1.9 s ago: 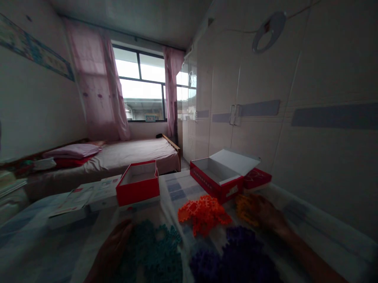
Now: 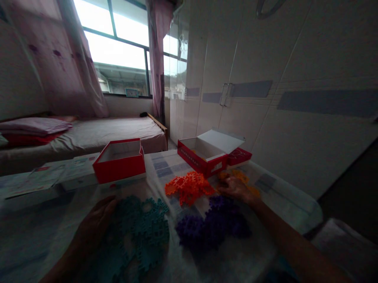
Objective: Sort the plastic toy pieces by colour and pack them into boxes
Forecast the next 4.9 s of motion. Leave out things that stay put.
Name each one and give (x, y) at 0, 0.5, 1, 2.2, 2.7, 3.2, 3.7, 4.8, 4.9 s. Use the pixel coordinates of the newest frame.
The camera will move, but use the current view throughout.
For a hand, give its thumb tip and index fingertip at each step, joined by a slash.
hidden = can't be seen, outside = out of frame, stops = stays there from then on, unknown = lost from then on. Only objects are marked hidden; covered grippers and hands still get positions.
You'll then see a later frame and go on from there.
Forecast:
bunch of yellow toy pieces: (227, 179) (229, 176) (229, 177) (201, 155) (201, 155) (201, 155) hidden hidden hidden
bunch of yellow toy pieces: hidden hidden hidden (234, 189) (235, 192) (235, 192) (233, 185) (202, 155) (202, 155)
left hand: (114, 204)/(120, 202) (113, 203)/(121, 202) (114, 204)/(122, 202) (113, 204)/(121, 202) (112, 204)/(120, 202) (114, 203)/(121, 202) (114, 206)/(122, 202) (113, 211)/(120, 202) (113, 212)/(120, 202)
right hand: (219, 189)/(225, 190) (223, 171)/(223, 170) (222, 178)/(222, 169) (239, 196)/(238, 189) (241, 190)/(241, 188) (238, 199)/(236, 192) (231, 189)/(230, 184) unknown

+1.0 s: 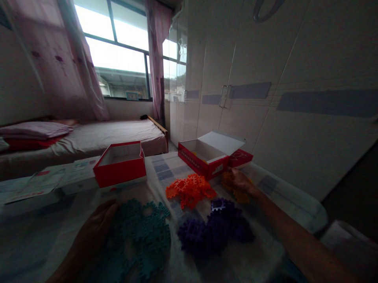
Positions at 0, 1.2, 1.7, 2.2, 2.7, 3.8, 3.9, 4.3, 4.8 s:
bunch of yellow toy pieces: (230, 179) (202, 157) (202, 157) (202, 157) hidden hidden hidden hidden hidden
bunch of yellow toy pieces: hidden (235, 191) (237, 194) (236, 194) (234, 187) (202, 157) stops
left hand: (113, 208)/(121, 206) (113, 208)/(121, 206) (112, 208)/(119, 206) (114, 208)/(121, 206) (113, 211)/(122, 206) (113, 216)/(120, 206) (112, 217)/(119, 206) (112, 217)/(120, 207) (113, 210)/(119, 205)
right hand: (223, 180)/(223, 171) (240, 198)/(239, 191) (243, 192)/(242, 190) (239, 201)/(237, 194) (232, 191)/(231, 186) unknown

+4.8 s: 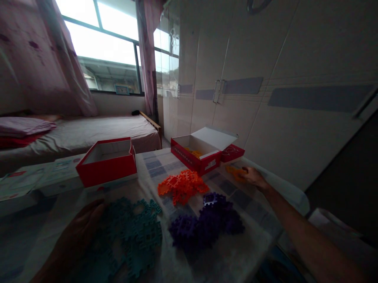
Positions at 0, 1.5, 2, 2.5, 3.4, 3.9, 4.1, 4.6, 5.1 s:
bunch of yellow toy pieces: (237, 173) (223, 141) (197, 154) (197, 154) hidden hidden hidden hidden hidden
right hand: (238, 174)/(239, 172) (220, 141)/(220, 140) (223, 144)/(225, 144) (220, 137)/(223, 133) (202, 156)/(202, 150) (186, 146)/(193, 144) (187, 147)/(192, 146) (192, 160)/(193, 148) (192, 159)/(195, 149)

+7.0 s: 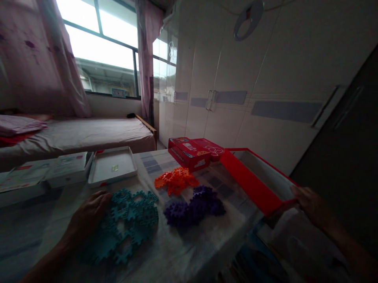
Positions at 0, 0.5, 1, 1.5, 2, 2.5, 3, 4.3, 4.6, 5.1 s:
bunch of purple toy pieces: (208, 200) (208, 200) (208, 200) (208, 200) (206, 201) (210, 197) (228, 169) hidden hidden hidden
bunch of purple toy pieces: hidden hidden hidden hidden hidden (195, 208) (195, 208) (210, 209) (205, 209) (185, 210)

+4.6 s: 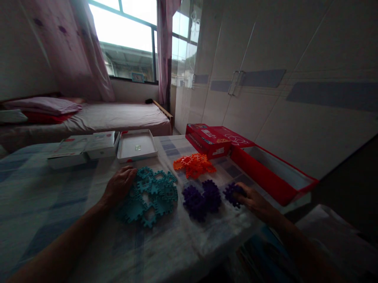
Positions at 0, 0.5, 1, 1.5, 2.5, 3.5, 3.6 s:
bunch of purple toy pieces: (234, 194) (209, 192) (214, 195) (272, 153) (265, 166) hidden hidden
bunch of purple toy pieces: (194, 202) (194, 202) (194, 202) (194, 202) (191, 201) (272, 148) (266, 160)
right hand: (230, 193)/(227, 193) (212, 199)/(212, 188) (212, 204)/(211, 188) (268, 151)/(275, 146) (193, 219)/(187, 184) (261, 150)/(270, 144) (263, 154)/(274, 147)

